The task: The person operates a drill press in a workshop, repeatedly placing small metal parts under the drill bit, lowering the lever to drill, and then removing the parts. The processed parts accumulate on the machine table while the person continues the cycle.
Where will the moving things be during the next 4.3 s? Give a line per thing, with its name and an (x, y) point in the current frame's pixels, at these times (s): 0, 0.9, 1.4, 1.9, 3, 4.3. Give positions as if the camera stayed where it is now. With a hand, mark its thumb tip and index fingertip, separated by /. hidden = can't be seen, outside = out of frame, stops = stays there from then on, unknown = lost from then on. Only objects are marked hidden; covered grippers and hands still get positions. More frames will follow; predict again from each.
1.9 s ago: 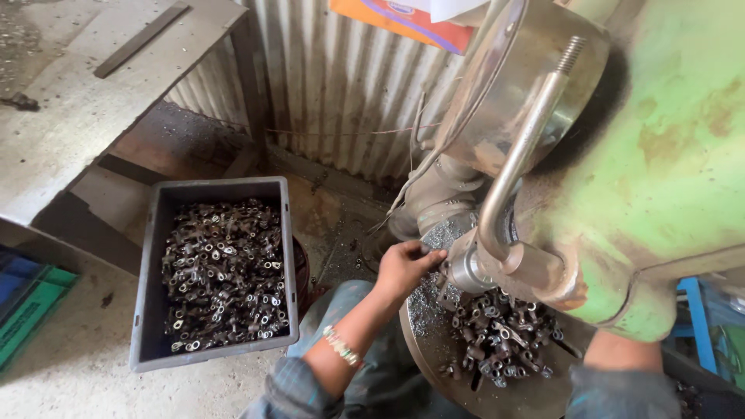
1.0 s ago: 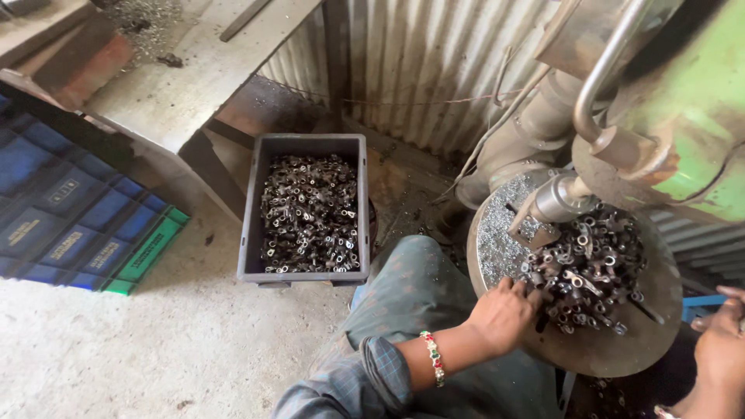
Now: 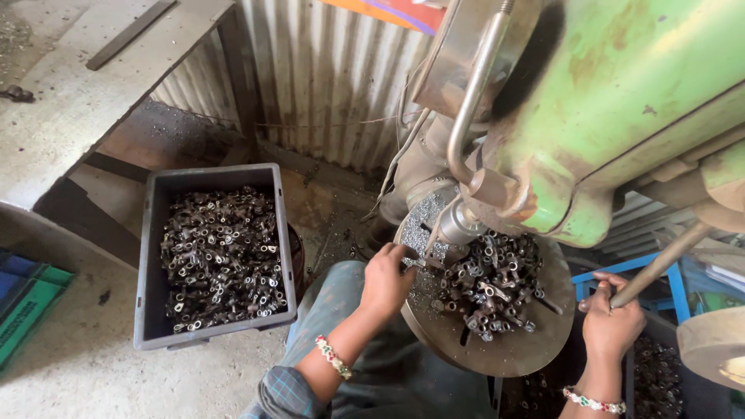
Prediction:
drill press feed lever: (659, 265) (657, 261) (656, 265) hidden (642, 263) (645, 272)
small dark metal part: (416, 262) (409, 233) (427, 232) (428, 233) (420, 228) (365, 238)
left hand: (412, 271)/(408, 258) (416, 235)/(412, 226) (426, 228)/(430, 229) (428, 229)/(429, 230) (416, 216)/(407, 232) (356, 228)/(365, 229)
right hand: (603, 283)/(597, 276) (603, 278)/(596, 273) (603, 279)/(598, 270) (593, 179)/(591, 180) (593, 282)/(590, 275) (589, 289)/(606, 284)

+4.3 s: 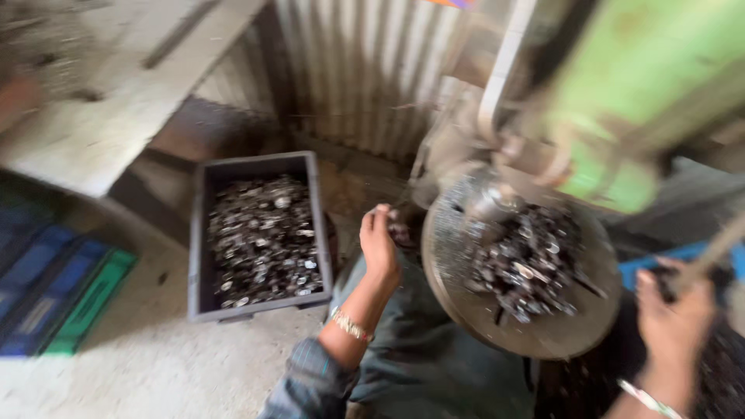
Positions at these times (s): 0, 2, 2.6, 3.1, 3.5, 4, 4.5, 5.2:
drill press feed lever: (707, 257) hidden (710, 248) (714, 254) (717, 258) (722, 255) (726, 252) (719, 241)
small dark metal part: hidden (431, 256) (447, 212) (450, 218) (452, 216) (458, 218) (444, 212) (460, 216)
left hand: (387, 212)/(396, 214) (439, 253)/(435, 241) (449, 211)/(449, 207) (457, 219)/(456, 216) (456, 219)/(459, 217) (459, 216)/(460, 217) (438, 200)/(433, 207) (462, 204)/(462, 217)

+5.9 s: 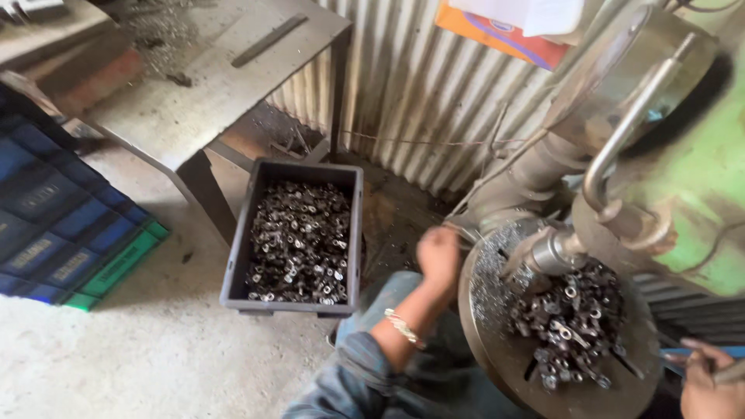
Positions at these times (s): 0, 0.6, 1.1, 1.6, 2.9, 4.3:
drill press feed lever: (730, 374) (729, 379) outside outside outside hidden
small dark metal part: hidden (529, 319) (464, 269) (491, 255) (488, 253) (503, 259)
left hand: (453, 221)/(460, 230) (521, 335)/(527, 320) (486, 271)/(474, 266) (503, 256)/(496, 251) (494, 243)/(471, 252) (506, 248)/(504, 255)
right hand: (692, 330)/(696, 329) (689, 364)/(711, 366) (689, 363)/(723, 366) (693, 364)/(724, 372) (705, 341)/(695, 334) unknown

